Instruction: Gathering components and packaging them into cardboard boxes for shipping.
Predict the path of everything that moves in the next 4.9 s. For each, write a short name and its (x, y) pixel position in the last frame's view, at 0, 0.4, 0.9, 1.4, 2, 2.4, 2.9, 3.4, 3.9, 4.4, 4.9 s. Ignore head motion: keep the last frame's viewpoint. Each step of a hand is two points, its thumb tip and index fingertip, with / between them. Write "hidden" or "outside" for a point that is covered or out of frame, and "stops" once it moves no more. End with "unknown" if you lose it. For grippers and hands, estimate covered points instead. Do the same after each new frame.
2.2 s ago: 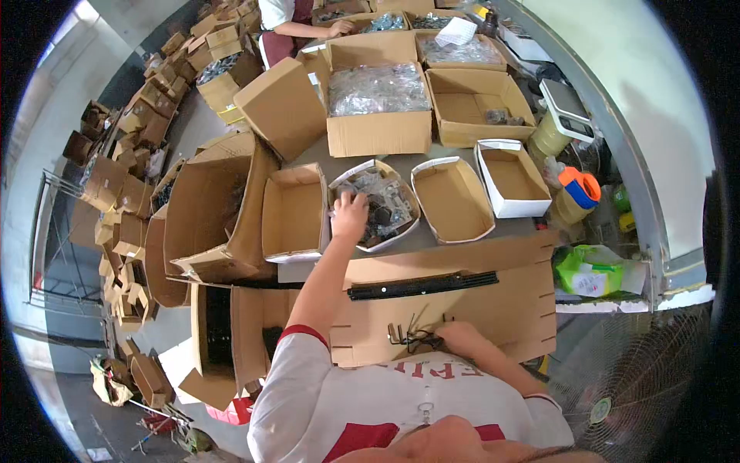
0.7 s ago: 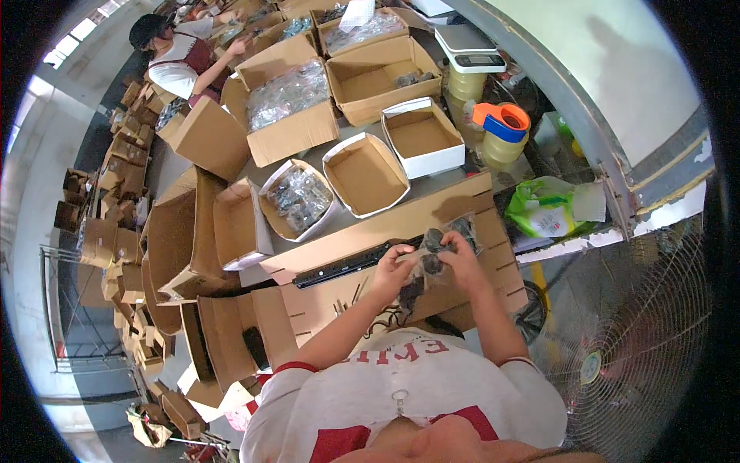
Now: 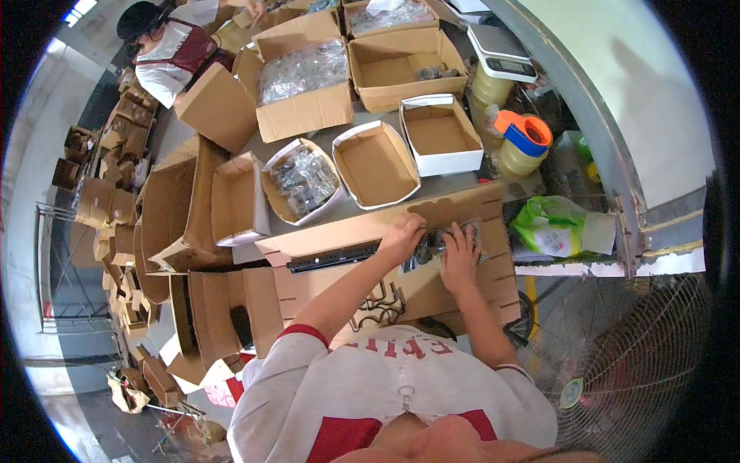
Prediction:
bunch of black wire hooks: (378, 308) (378, 308) (378, 308) (376, 304) (360, 314) (356, 319) (363, 315) (365, 322) (364, 322) (420, 253) (414, 259)
left hand: (419, 231)/(420, 223) (380, 294)/(378, 274) (376, 324)/(375, 296) (369, 307)/(372, 291) (378, 303)/(382, 298) (373, 312)/(383, 308) (360, 298)/(369, 293) (374, 312)/(376, 317) (367, 295)/(370, 287) (368, 324)/(366, 294) (343, 327)/(364, 292)
right hand: (444, 254)/(442, 235) (413, 269)/(407, 242) (426, 255)/(414, 232) (429, 257)/(420, 225) (385, 284)/(383, 275) (373, 293)/(372, 298) (389, 276)/(383, 282) (377, 288)/(375, 295) (374, 286)/(367, 291) (425, 250)/(429, 251) (437, 253)/(427, 237)

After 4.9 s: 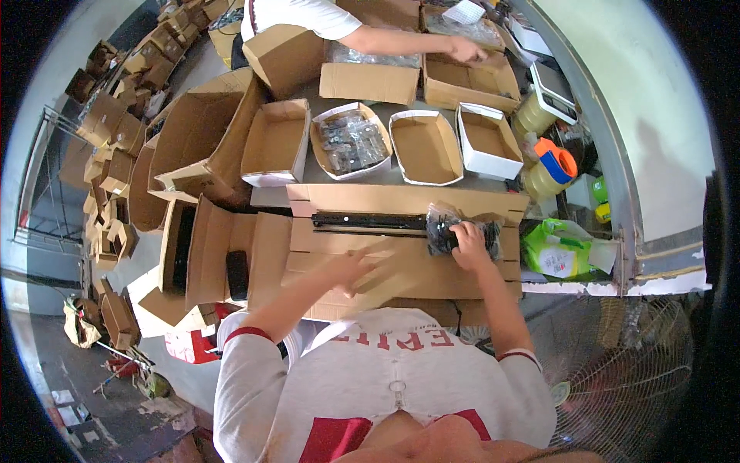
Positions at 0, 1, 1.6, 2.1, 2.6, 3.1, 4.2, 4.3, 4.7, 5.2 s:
white cardboard tray: (350, 141) (359, 142) (381, 229) (415, 174) (349, 140) stops
bunch of clear hardware bags: (351, 142) (355, 139) (367, 259) (352, 243) (350, 242) (371, 239) (385, 241) (385, 241) (385, 241) hidden
long folding cardboard box: (404, 245) (384, 236) (398, 260) (398, 249) (395, 244) (395, 244) (395, 236) (396, 234) (400, 241) (405, 238)
left hand: (348, 297)/(377, 266) (374, 271)/(372, 232) (372, 274)/(368, 241) (371, 282)/(365, 255) (371, 282)/(364, 239) (378, 288)/(391, 258) (346, 266)/(345, 214) (355, 261)/(352, 208) (368, 255)/(367, 231) (392, 250)/(391, 218)
right hand: (457, 244)/(451, 228) (408, 173)/(403, 178) (432, 241)/(439, 211) (467, 201)/(486, 180) (381, 263)/(383, 261) (425, 217)/(418, 211) (414, 214)/(426, 189) (407, 224)/(424, 197) (412, 261)/(419, 241) (412, 243)/(424, 218)

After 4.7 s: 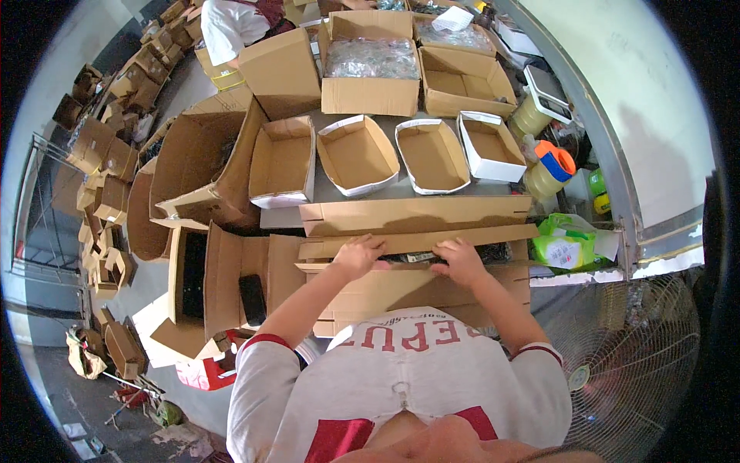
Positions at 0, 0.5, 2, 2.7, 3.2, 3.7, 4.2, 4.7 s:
bunch of clear hardware bags: (409, 258) hidden (426, 251) (430, 247) (431, 250) hidden hidden hidden
long folding cardboard box: (416, 251) (420, 248) (429, 252) (431, 248) (429, 249) (427, 249) (429, 247) (422, 251)
orange and blue tape dispenser: (555, 161) (555, 161) (555, 161) (555, 161) (555, 161) (555, 161) (555, 161) (538, 205)
left hand: (387, 268)/(383, 244) (409, 260)/(405, 229) (411, 258)/(412, 252) (422, 248)/(419, 245) (418, 255)/(423, 232) (419, 276)/(430, 238) (451, 270)/(458, 244) (464, 272)/(474, 245)
right hand: (430, 270)/(435, 250) (427, 252)/(436, 227) (462, 280)/(466, 232) (463, 277)/(466, 230) (462, 276)/(463, 236) (462, 269)/(460, 230) (536, 192)/(538, 182) (537, 209)/(533, 187)

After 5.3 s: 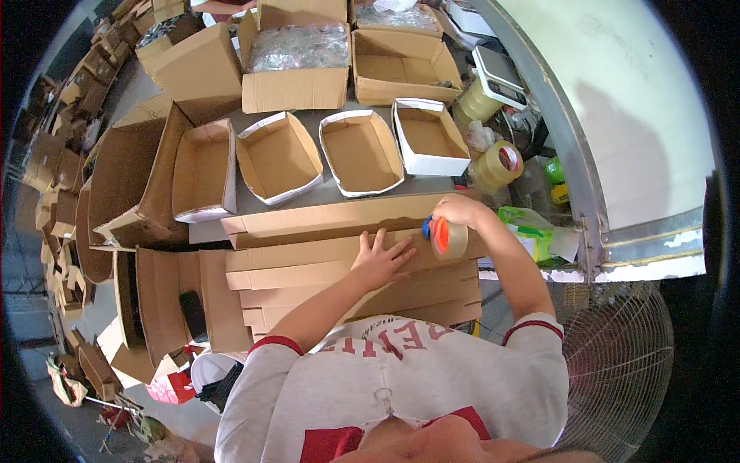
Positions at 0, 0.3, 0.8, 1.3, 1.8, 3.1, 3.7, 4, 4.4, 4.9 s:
long folding cardboard box: (356, 259) (356, 258) (345, 259) (346, 260) (348, 259) (355, 258) (361, 251) (357, 253) (350, 252) (332, 257)
orange and blue tape dispenser: (445, 235) (453, 218) (430, 237) (429, 248) (427, 253) (434, 219) (438, 291) (426, 319) (408, 330) (306, 244)
left hand: (407, 277)/(416, 249) (405, 276)/(413, 249) (403, 260)/(394, 241) (391, 248)/(386, 241) (396, 258)/(398, 253) (405, 277)/(412, 250) (400, 272)/(407, 244) (424, 264)/(433, 231) (361, 278)/(380, 252) (306, 283)/(312, 259)
right hand: (434, 217)/(438, 221) (453, 195)/(446, 200) (446, 219)/(425, 226) (448, 234)/(434, 235) (445, 241)/(434, 244) (420, 203)/(426, 210) (435, 294)/(436, 273) (430, 310)/(427, 295) (420, 313)/(415, 298) (307, 218)/(315, 223)

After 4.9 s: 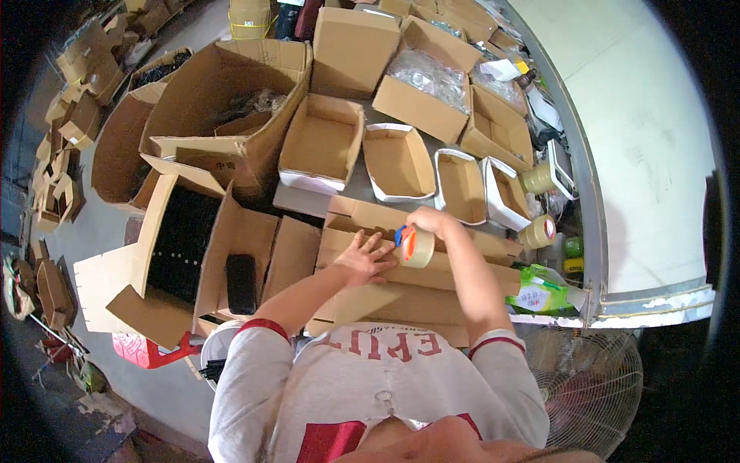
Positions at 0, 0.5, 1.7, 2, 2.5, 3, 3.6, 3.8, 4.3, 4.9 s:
orange and blue tape dispenser: (414, 245) (409, 256) (461, 262) (461, 262) (461, 262) (461, 262) (429, 253) (373, 257) (366, 258) (393, 260)
left hand: (383, 281)/(395, 260) (384, 286)/(390, 263) (373, 276)/(375, 246) (362, 258)/(328, 253) (351, 248)/(341, 249) (353, 245)/(347, 245) (350, 242)/(341, 240) (333, 234)/(346, 241) (334, 234)/(347, 237) (343, 238)/(342, 252)
right hand: (407, 224)/(408, 230) (409, 246)/(407, 244) (413, 264)/(414, 243) (356, 244)/(344, 222) (338, 236)/(343, 232) (332, 221)/(337, 218) (425, 276)/(432, 257) (392, 268)/(390, 241) (390, 265)/(377, 241) (410, 265)/(392, 246)

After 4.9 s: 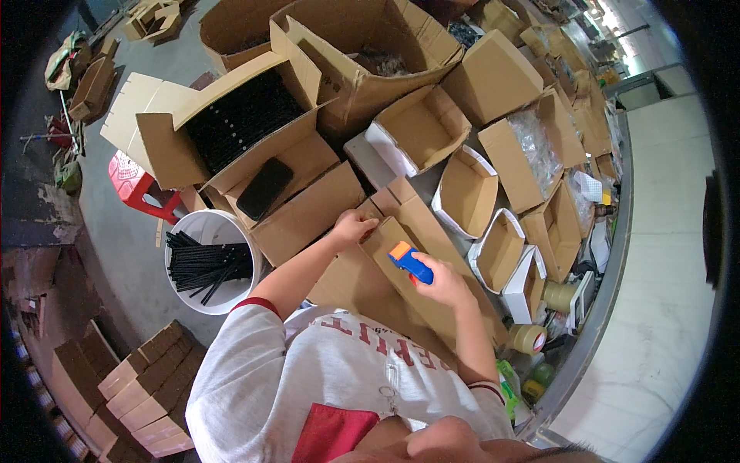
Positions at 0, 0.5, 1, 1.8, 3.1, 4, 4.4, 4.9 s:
long folding cardboard box: (422, 289) (427, 288) (429, 295) (411, 319) (415, 321) (400, 321) (397, 323) (380, 304)
orange and blue tape dispenser: (412, 264) (408, 258) (459, 332) (402, 328) (402, 328) (442, 348) (440, 348) (443, 358)
left hand: (379, 218)/(368, 229) (387, 236)/(373, 220) (405, 295)/(426, 264) (429, 321)/(446, 310) (433, 339)/(442, 333) (439, 339)/(434, 334) (417, 361)/(430, 346) (365, 325)/(400, 308)
right hand: (419, 281)/(416, 254) (417, 281)/(411, 256) (460, 350)/(459, 326) (436, 345)/(445, 352) (439, 348)/(452, 356) (461, 357)/(463, 358) (458, 353)/(457, 361) (432, 361)/(447, 362)

